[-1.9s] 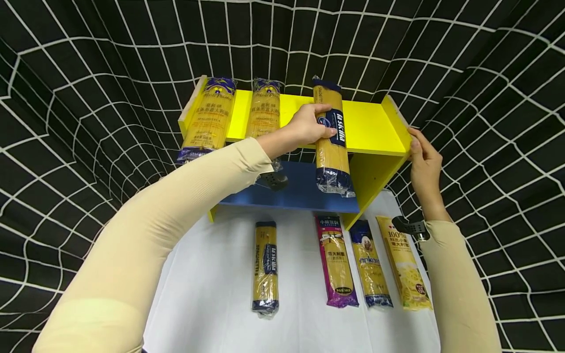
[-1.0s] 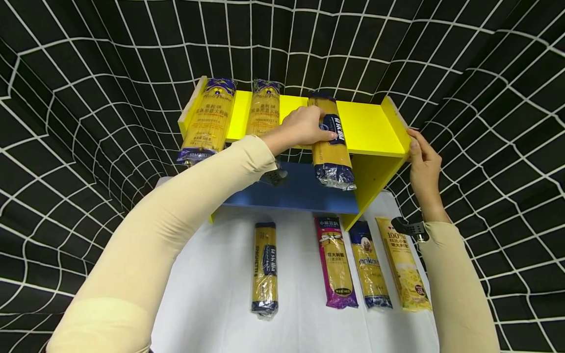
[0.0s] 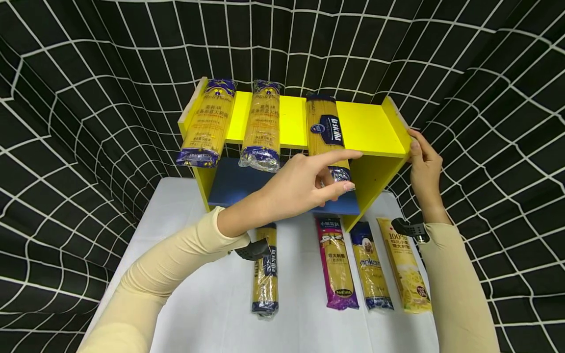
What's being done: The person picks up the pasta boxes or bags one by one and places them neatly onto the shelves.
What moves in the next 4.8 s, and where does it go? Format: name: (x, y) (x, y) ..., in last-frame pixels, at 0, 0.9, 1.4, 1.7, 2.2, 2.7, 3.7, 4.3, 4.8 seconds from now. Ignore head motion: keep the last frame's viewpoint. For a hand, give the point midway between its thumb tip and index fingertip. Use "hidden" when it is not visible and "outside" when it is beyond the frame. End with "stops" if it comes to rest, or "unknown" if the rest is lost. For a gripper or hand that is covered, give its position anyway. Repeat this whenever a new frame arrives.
La Sicilia Spaghetti 5 bag with navy ends: (265, 270) (265, 270) (265, 270) (265, 270) (265, 269) (268, 269) (285, 271) (317, 262) (339, 257)
left hand: (362, 171) (340, 172) (340, 165) (316, 196) (278, 256) (280, 260) (299, 268) (333, 254) (347, 243)

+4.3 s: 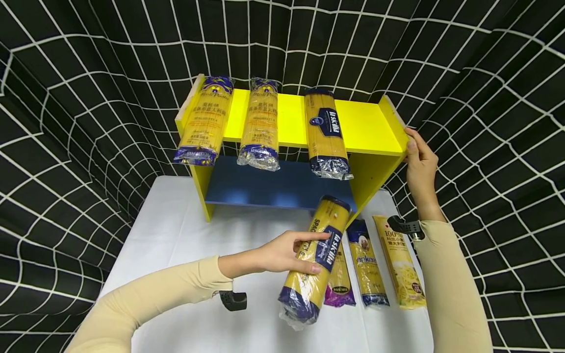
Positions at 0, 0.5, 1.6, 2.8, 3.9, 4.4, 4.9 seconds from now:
La Sicilia Spaghetti 5 bag with navy ends: (316, 260) (338, 255) (375, 192) (368, 134) (367, 140) stops
left hand: (331, 252) (345, 242) (387, 186) (381, 127) (374, 130) (369, 140) (384, 170)

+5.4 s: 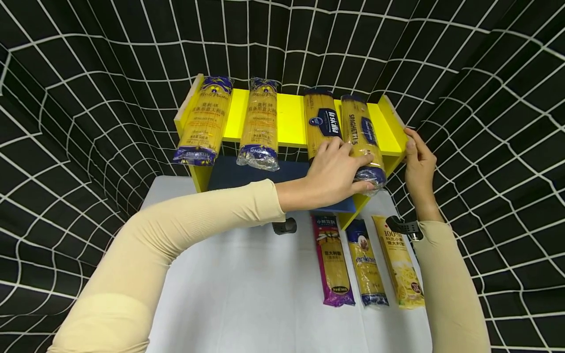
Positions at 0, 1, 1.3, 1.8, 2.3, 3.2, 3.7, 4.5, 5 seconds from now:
La Sicilia Spaghetti 5 bag with navy ends: (362, 141) (368, 139) (373, 139) (378, 137) (382, 136) stops
left hand: (381, 171) (388, 166) (394, 164) (402, 162) (408, 160) (412, 162) (407, 163) (404, 161) (402, 157)

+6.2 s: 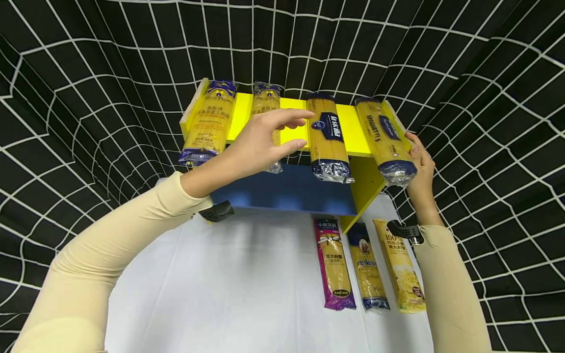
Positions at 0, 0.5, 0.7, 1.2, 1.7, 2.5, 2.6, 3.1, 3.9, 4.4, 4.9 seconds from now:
left hand: (315, 128) (240, 112) (213, 109) (192, 117) stops
right hand: (417, 139) (417, 139) (417, 139) (417, 139) (419, 139) (384, 209) (376, 219) (355, 249) (344, 259) (342, 257) (339, 255)

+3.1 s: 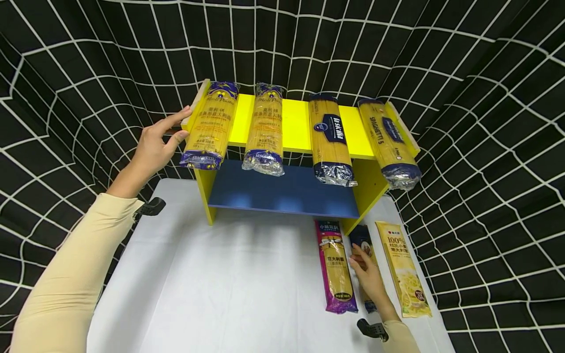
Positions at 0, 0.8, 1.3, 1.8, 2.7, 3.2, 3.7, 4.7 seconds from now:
pink and purple spaghetti bag: (335, 266) (335, 266) (335, 265) (335, 265) (328, 266) (310, 272) (303, 273) (292, 242)
right hand: (358, 252) (346, 261) (344, 260) (340, 258) (332, 260) (315, 267) (307, 268) (297, 235)

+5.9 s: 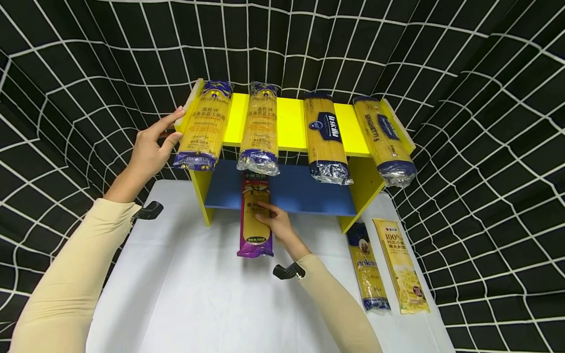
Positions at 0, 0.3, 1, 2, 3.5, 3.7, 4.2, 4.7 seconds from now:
pink and purple spaghetti bag: (256, 211) (254, 210) (254, 209) (247, 204) (219, 193) stops
right hand: (263, 209) (266, 212) (263, 232) (255, 229) (223, 215) (223, 215) (242, 218) (291, 232)

